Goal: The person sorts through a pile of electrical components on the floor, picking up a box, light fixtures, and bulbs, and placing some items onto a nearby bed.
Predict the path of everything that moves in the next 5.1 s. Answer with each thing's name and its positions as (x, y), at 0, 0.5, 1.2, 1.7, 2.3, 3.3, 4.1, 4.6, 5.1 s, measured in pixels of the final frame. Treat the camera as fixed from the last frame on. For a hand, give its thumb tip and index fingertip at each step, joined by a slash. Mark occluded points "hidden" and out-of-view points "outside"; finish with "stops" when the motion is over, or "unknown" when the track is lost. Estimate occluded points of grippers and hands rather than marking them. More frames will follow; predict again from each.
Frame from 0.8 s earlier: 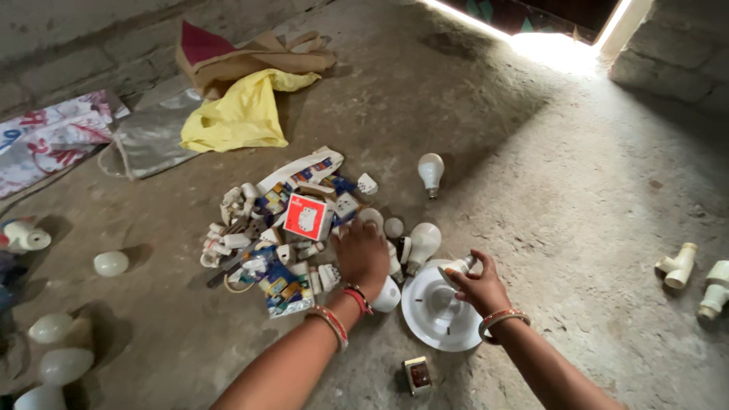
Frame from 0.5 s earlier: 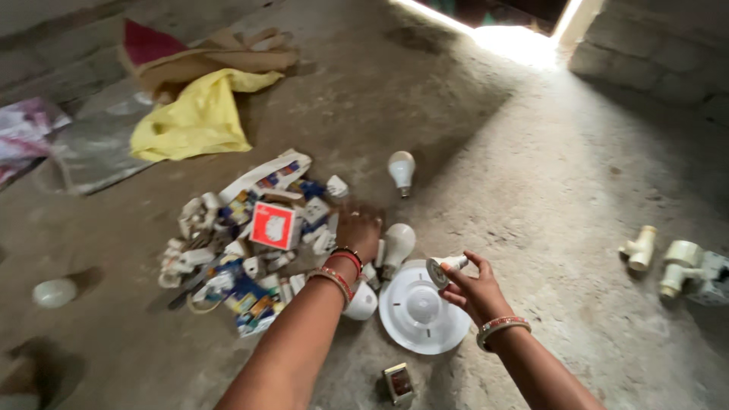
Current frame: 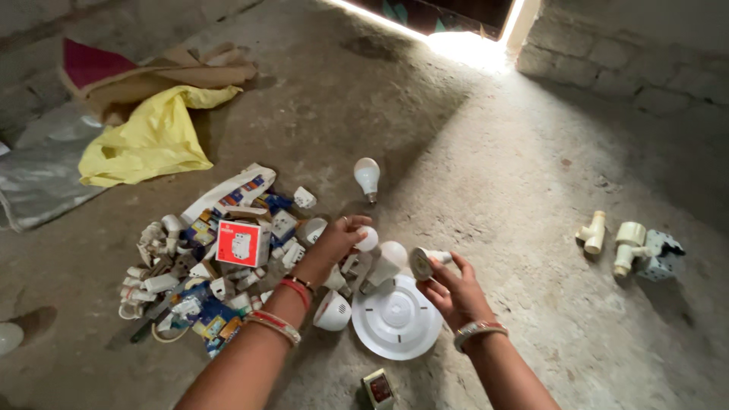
white LED bulb body without dome: (429, 262) (412, 267) (497, 241) (685, 324) (646, 373) (593, 373) stops
small round white bulb: (366, 238) (371, 247) (383, 259) stops
large white LED bulb: (387, 262) (387, 262) (387, 262) (387, 262) (387, 262) (387, 262) (403, 272) (477, 267) (620, 297)
left hand: (363, 235)/(369, 224) (372, 245)/(376, 233) (475, 242)/(470, 226) (646, 323)/(632, 296) (599, 378)/(603, 348) (442, 277)/(442, 256) (390, 285)/(388, 257) (469, 279)/(465, 248) (582, 300)/(591, 269)
right hand: (435, 262)/(450, 253) (412, 265)/(433, 254) (481, 240)/(491, 211) (643, 329)/(651, 296) (618, 375)/(632, 351) (547, 338)/(536, 307) (400, 290)/(412, 251) (475, 280)/(475, 246) (610, 305)/(610, 274)

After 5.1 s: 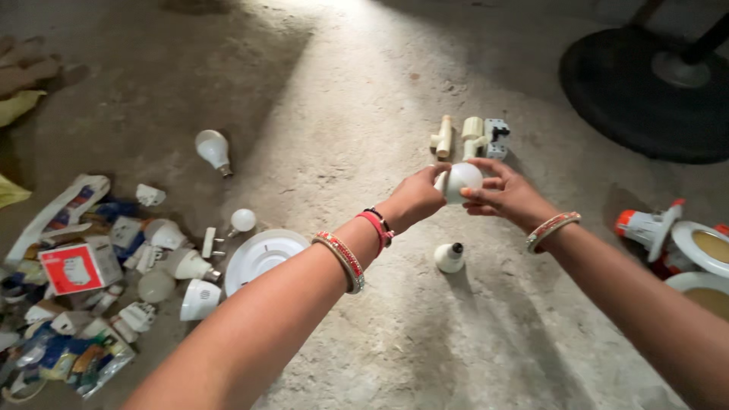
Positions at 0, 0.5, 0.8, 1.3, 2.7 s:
large white LED bulb: (459, 182) (474, 216) (477, 229) (455, 219) (455, 219)
left hand: (442, 196)/(450, 165) (447, 228)/(458, 208) (445, 244)/(458, 221) (422, 217)/(428, 199) (221, 229)/(222, 224)
right hand: (466, 193)/(469, 164) (477, 225)/(479, 199) (479, 235)/(481, 214) (478, 205)/(489, 186) (245, 242)/(251, 242)

